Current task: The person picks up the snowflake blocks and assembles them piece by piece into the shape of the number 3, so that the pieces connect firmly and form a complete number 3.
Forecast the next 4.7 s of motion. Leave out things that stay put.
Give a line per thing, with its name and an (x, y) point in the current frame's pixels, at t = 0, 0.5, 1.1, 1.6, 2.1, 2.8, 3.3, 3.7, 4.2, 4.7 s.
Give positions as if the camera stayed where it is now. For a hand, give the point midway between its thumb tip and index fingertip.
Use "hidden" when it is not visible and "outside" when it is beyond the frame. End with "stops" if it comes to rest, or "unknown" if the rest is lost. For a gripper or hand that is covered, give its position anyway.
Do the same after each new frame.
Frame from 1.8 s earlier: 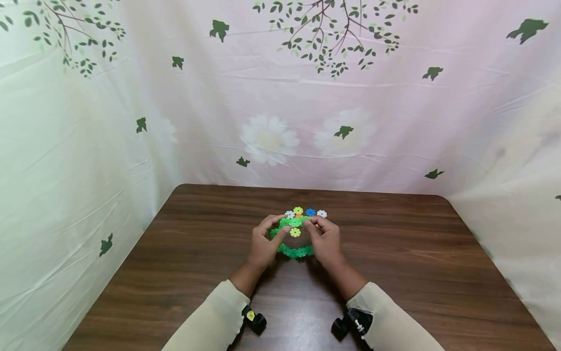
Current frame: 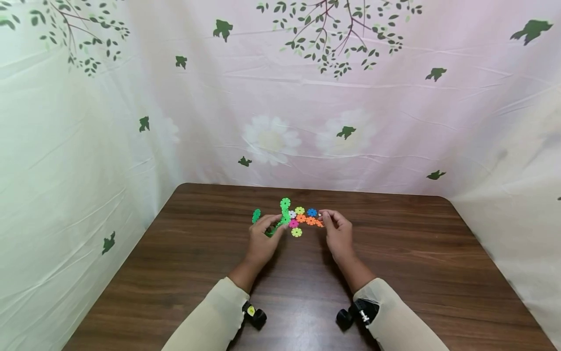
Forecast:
green snowflake block chain: (279, 225) (278, 227) (279, 228) (279, 229) (278, 231) (278, 231) (278, 232) (280, 235) stops
dark blue snowflake block: (332, 225) (332, 225) (331, 227) (332, 226) (332, 226) (325, 225) (308, 229) (300, 233) stops
right hand: (327, 213) (338, 214) (325, 225) (332, 226) (337, 228) (329, 230) (313, 234) (305, 237) stops

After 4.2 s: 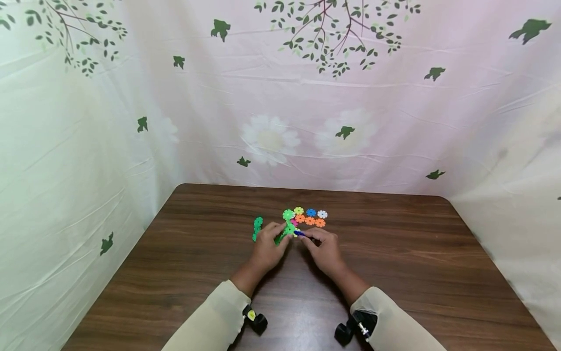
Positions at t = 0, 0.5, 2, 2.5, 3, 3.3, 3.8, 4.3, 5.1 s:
green snowflake block chain: (280, 237) (281, 238) (280, 237) (280, 237) (279, 237) (279, 237) (251, 240) (249, 241) (278, 237)

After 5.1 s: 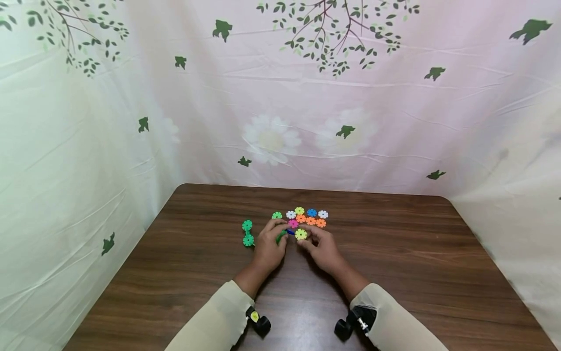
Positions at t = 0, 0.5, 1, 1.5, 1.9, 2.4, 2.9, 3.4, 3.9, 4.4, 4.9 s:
green snowflake block chain: (279, 237) (280, 236) (281, 236) (253, 241) (250, 241) (249, 241) (247, 242) stops
right hand: (302, 235) (301, 236) (302, 237) (301, 237) (302, 234) (304, 233) (305, 236) (307, 231) (306, 225) (308, 214) (306, 209)

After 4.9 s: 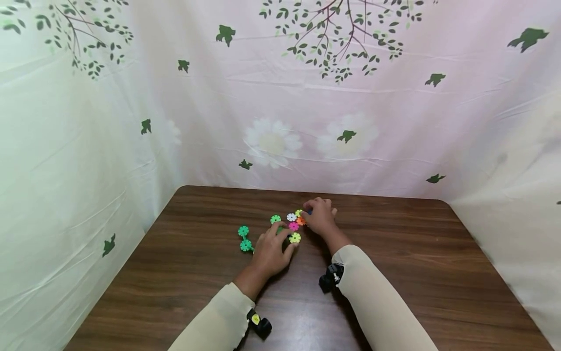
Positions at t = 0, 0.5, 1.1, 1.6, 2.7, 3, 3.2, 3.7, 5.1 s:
yellow snowflake block: (299, 213) (299, 212) (301, 211) (301, 212) (304, 233) (304, 235) (306, 235) (307, 237) (305, 241)
right hand: (306, 211) (303, 212) (305, 213) (304, 213) (310, 236) (310, 237) (311, 238) (311, 241) (308, 247)

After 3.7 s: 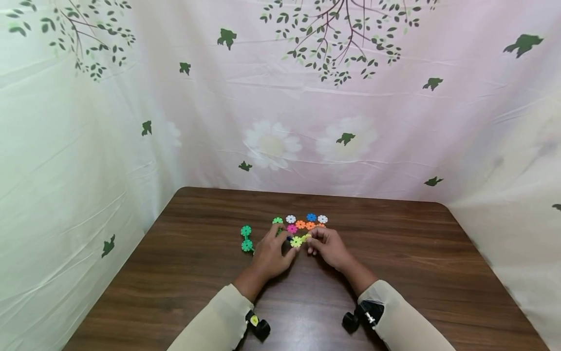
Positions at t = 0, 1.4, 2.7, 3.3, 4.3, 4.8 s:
green snowflake block chain: (247, 246) (248, 246) (256, 249) (261, 245) stops
right hand: (310, 243) (307, 249) (305, 246) (304, 247) (312, 237) (319, 227)

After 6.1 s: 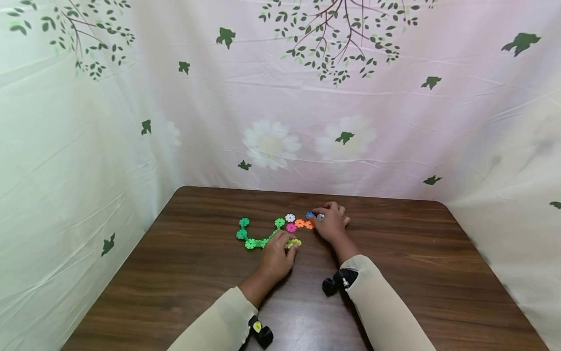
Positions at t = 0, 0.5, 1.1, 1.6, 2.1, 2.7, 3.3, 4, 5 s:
light blue snowflake block: (310, 215) (311, 215) (312, 215) (313, 215) (313, 213) (314, 230) (309, 238) (307, 243) (307, 245)
right hand: (316, 214) (316, 215) (317, 217) (318, 216) (318, 210) (317, 230) (312, 241) (309, 246) (309, 249)

